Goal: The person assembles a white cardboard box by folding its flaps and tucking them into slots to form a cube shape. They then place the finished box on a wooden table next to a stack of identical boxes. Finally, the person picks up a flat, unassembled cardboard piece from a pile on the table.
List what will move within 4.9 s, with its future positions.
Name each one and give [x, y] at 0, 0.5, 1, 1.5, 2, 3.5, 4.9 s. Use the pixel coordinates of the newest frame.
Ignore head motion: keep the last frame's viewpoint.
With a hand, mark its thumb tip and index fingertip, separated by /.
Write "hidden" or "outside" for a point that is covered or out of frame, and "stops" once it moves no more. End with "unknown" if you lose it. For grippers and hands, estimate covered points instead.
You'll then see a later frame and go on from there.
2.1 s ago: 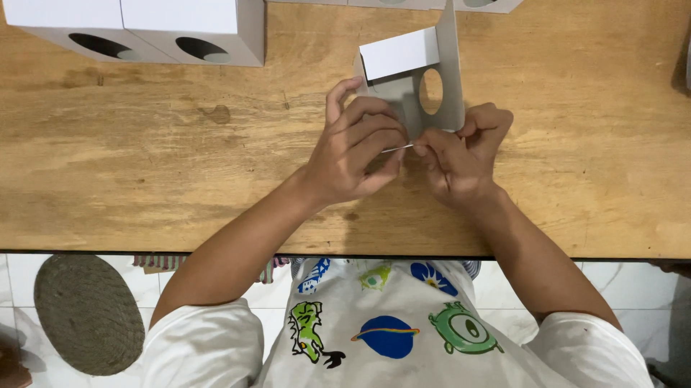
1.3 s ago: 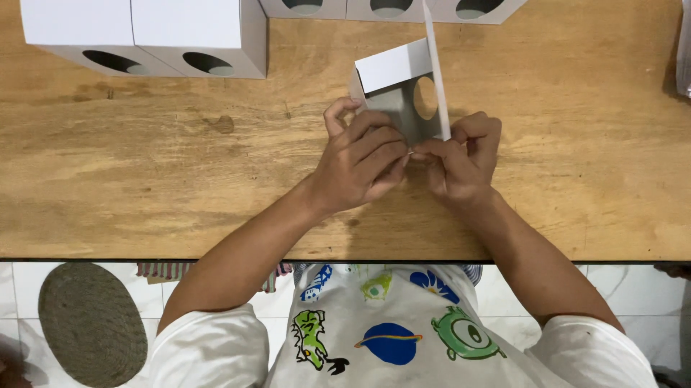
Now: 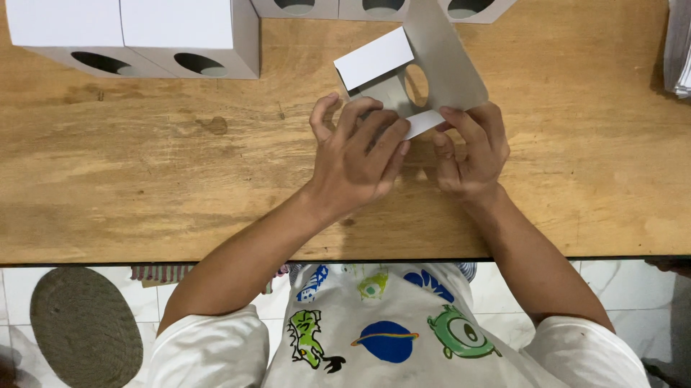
white cardboard box with oval window: [404, 84] [406, 85] [408, 89] [413, 113] [412, 115] [416, 127] [420, 127]
left hand: [403, 139]/[406, 128] [408, 143]/[410, 123] [410, 154]/[405, 121] [392, 159]/[407, 111] [400, 161]/[400, 102] [400, 169]/[373, 81] [396, 170]/[372, 88]
right hand: [441, 137]/[444, 109] [441, 138]/[452, 102] [443, 136]/[456, 94] [461, 134]/[464, 100] [456, 136]/[459, 98] [465, 129]/[480, 85] [472, 124]/[472, 110]

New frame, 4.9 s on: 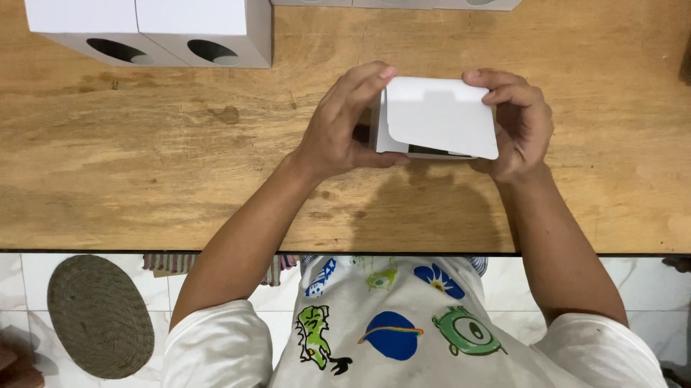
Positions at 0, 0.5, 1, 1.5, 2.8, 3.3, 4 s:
white cardboard box with oval window: [435, 116] [433, 122] [429, 122] [430, 127] [409, 103] stops
left hand: [410, 161]/[387, 75] [410, 156]/[396, 100] [391, 195]/[399, 104] [396, 132]/[398, 91] [382, 157]/[395, 112] [384, 158]/[399, 111] [388, 160]/[402, 102]
right hand: [490, 114]/[491, 99] [495, 145]/[487, 106] [462, 141]/[475, 113] [463, 144]/[465, 67] [451, 144]/[447, 122] [448, 132]/[446, 124] [437, 128]/[429, 133]

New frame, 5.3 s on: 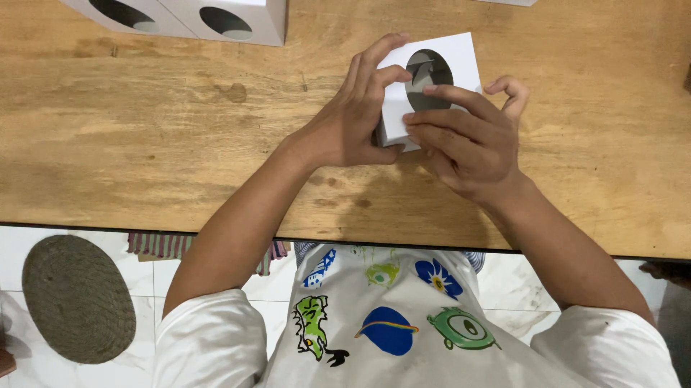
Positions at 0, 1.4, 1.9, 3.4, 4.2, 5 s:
white cardboard box with oval window: [428, 91] [433, 74] [428, 128] [462, 74] [447, 70] [437, 67]
left hand: [409, 149]/[408, 78] [407, 158]/[390, 55] [387, 115]/[404, 82] [403, 103]/[388, 39] [431, 126]/[429, 57] [430, 115]/[439, 97]
right hand: [429, 120]/[412, 131] [450, 131]/[491, 49] [458, 156]/[462, 69] [492, 75]/[493, 42] [458, 106]/[473, 57] [456, 105]/[457, 89]

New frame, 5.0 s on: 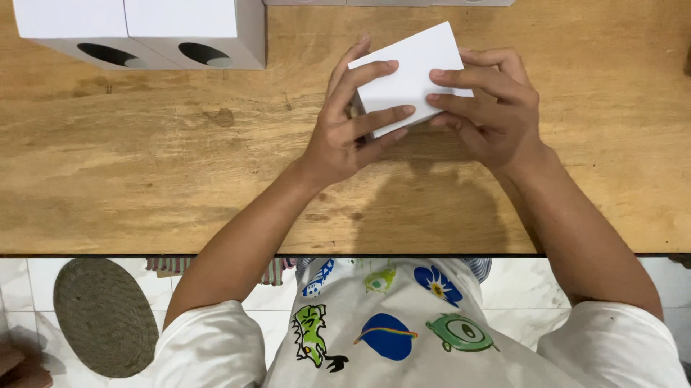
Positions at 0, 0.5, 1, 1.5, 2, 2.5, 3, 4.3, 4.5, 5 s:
white cardboard box with oval window: [408, 80] [407, 80] [412, 85] [418, 86] [417, 90] [415, 85] [401, 81] [327, 52] [311, 42] [292, 20]
left hand: [406, 127]/[411, 110] [400, 125]/[408, 114] [404, 141]/[373, 66] [403, 147]/[377, 67] [403, 148]/[407, 107] [403, 150]/[410, 110] [382, 133]/[371, 89] [305, 83]/[296, 70] [281, 65]/[279, 56] [258, 53]/[260, 33]
right hand: [432, 115]/[431, 100] [444, 90]/[434, 102] [440, 109]/[436, 105] [442, 109]/[436, 117] [441, 121]/[437, 124] [447, 105]/[435, 119] [432, 170]/[444, 90] [369, 87]/[366, 66] [351, 78]/[346, 57] [334, 55]/[329, 29]

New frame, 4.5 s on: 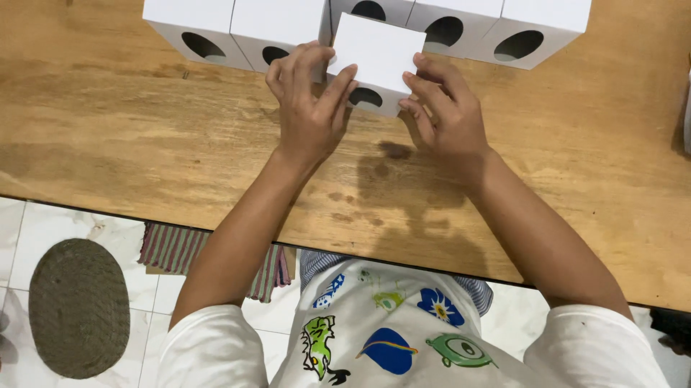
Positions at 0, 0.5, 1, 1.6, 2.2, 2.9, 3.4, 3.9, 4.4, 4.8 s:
white cardboard box with oval window: [375, 65] [362, 47] [361, 40] [362, 39] [377, 37] stops
left hand: [352, 75]/[353, 68] [329, 66]/[341, 48] [325, 53]/[340, 37] [328, 63]/[341, 35] [484, 159]/[504, 130] outside outside outside outside [662, 91]/[660, 98]
right hand: [405, 96]/[406, 78] [394, 76]/[396, 55] [393, 65]/[396, 45] [392, 69]/[398, 45] [484, 137]/[492, 113] outside outside outside outside outside

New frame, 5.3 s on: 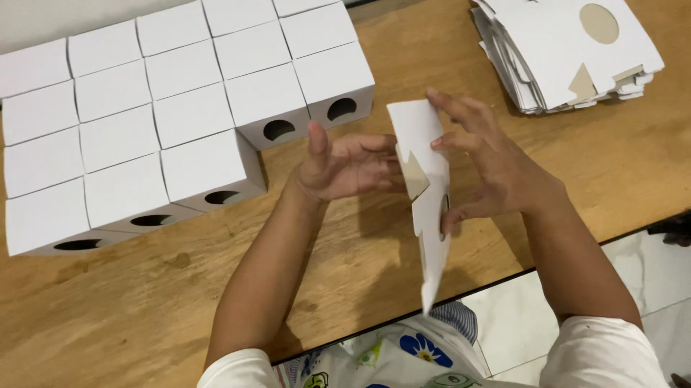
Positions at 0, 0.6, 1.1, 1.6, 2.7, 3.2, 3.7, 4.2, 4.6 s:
flat white cardboard box blank: [425, 194] [338, 199] [336, 204] [340, 209] [354, 215] [351, 213] [351, 214] [362, 207] [363, 202]
left hand: [311, 126]/[411, 147] [337, 219]/[346, 207] [322, 228]/[305, 196] [316, 219]/[286, 185] [340, 234]/[330, 210] [338, 225]/[328, 210] [339, 220]/[325, 207] [326, 212]/[318, 196] [323, 208]/[304, 192]
right hand: [441, 235]/[433, 146] [344, 208]/[360, 140] [334, 215]/[352, 144] [336, 209]/[351, 141] [334, 214]/[352, 167] [333, 213]/[354, 166] [335, 210]/[356, 166] [345, 212]/[346, 202] [345, 206]/[340, 199]

